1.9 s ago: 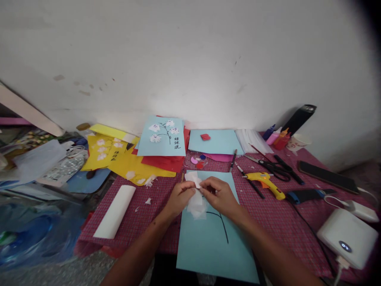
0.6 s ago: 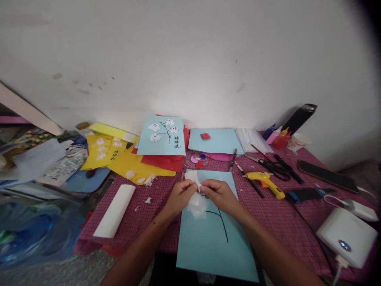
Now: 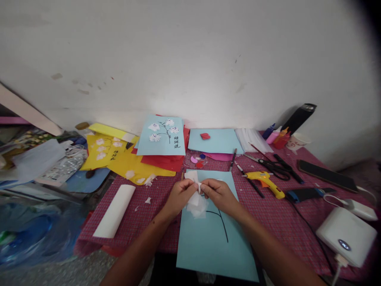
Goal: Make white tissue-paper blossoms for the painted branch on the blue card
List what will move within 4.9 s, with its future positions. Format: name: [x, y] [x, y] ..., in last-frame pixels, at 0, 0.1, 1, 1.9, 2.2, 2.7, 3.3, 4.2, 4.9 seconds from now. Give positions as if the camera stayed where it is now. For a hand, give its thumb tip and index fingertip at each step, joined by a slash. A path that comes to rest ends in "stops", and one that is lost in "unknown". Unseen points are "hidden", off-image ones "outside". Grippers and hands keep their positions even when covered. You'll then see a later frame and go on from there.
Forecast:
left hand: [197, 185]/[197, 192] [198, 186]/[197, 190] [201, 190]/[200, 185] [201, 191]/[200, 187] [199, 189]/[200, 187] [197, 189]/[199, 186] [197, 188]/[200, 187] [197, 186]/[200, 187] [203, 194]/[203, 187]

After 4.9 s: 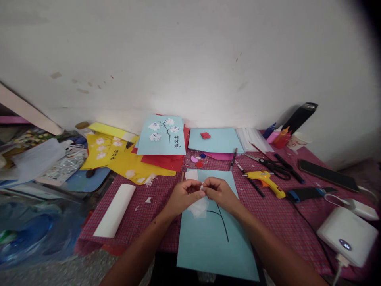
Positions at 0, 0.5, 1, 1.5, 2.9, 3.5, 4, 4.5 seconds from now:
left hand: [203, 194]/[203, 187] [199, 185]/[201, 188] [198, 185]/[198, 186] [197, 185]/[195, 187] [195, 189]/[198, 189] [195, 188]/[197, 189] [199, 187]/[199, 188] [198, 188]/[199, 190]
right hand: [204, 189]/[205, 192] [203, 188]/[206, 190] [202, 186]/[203, 189] [205, 181]/[206, 188] [203, 183]/[204, 182] stops

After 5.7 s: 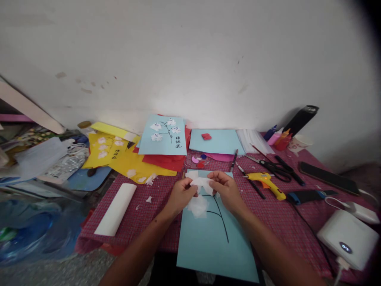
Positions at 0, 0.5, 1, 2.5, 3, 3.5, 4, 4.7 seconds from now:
white tissue paper square: [197, 184] [195, 181] [197, 198] [193, 194] [189, 186] [198, 181] [200, 174] [199, 175]
thin white tissue layer: hidden [209, 178] [212, 179] [207, 183] [198, 205] hidden hidden hidden
left hand: [196, 188]/[197, 189] [196, 185]/[198, 186] [198, 194]/[198, 194] [193, 186]/[191, 181] [187, 180]/[185, 177] [198, 173]/[195, 169] [199, 175]/[199, 177] [201, 180]/[200, 181]
right hand: [210, 182]/[209, 178] [214, 177]/[214, 170] [215, 176]/[215, 169] [212, 181]/[212, 187] [205, 198]/[206, 198] [201, 178]/[205, 183] [206, 172]/[208, 179] [203, 180]/[202, 180]

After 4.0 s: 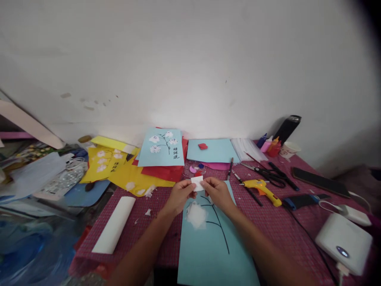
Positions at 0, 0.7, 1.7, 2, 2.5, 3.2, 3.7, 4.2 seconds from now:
right hand: [203, 182]/[205, 189] [200, 190]/[199, 190] [201, 190]/[200, 191] [202, 187]/[203, 192] [198, 192]/[199, 191] [201, 188]/[202, 191] stops

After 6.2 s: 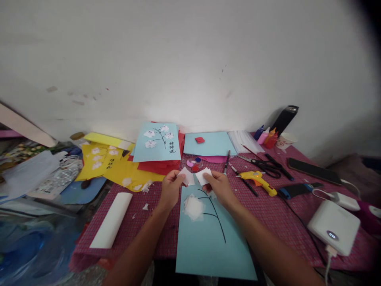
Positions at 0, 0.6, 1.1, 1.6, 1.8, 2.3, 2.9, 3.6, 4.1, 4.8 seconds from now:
white tissue paper square: [204, 176] [202, 179] [200, 183] [197, 185] [194, 184] [195, 183] [193, 183] stops
thin white tissue layer: [186, 176] [195, 209] hidden hidden hidden hidden hidden hidden hidden hidden
left hand: [185, 175]/[184, 179] [196, 225]/[197, 208] [199, 195]/[198, 182] [192, 190]/[196, 185] [188, 185]/[192, 185] [185, 184]/[187, 187] [183, 181]/[181, 178] [189, 188]/[194, 186] [189, 185]/[190, 189] [191, 187]/[193, 188]
right hand: [204, 174]/[202, 179] [202, 177]/[204, 183] [198, 180]/[199, 185] [197, 182]/[196, 189] [196, 183]/[196, 190] [197, 183]/[200, 189] [196, 184]/[198, 190] [197, 182]/[195, 189] [195, 185]/[194, 188] [195, 185]/[197, 192]

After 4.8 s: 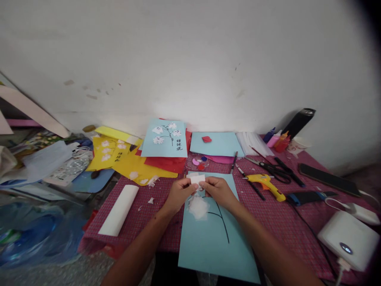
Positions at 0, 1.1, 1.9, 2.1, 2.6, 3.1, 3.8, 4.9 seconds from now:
right hand: [201, 183]/[202, 190] [202, 182]/[206, 192] [205, 179]/[206, 187] [207, 176]/[207, 184] [201, 182]/[205, 189] stops

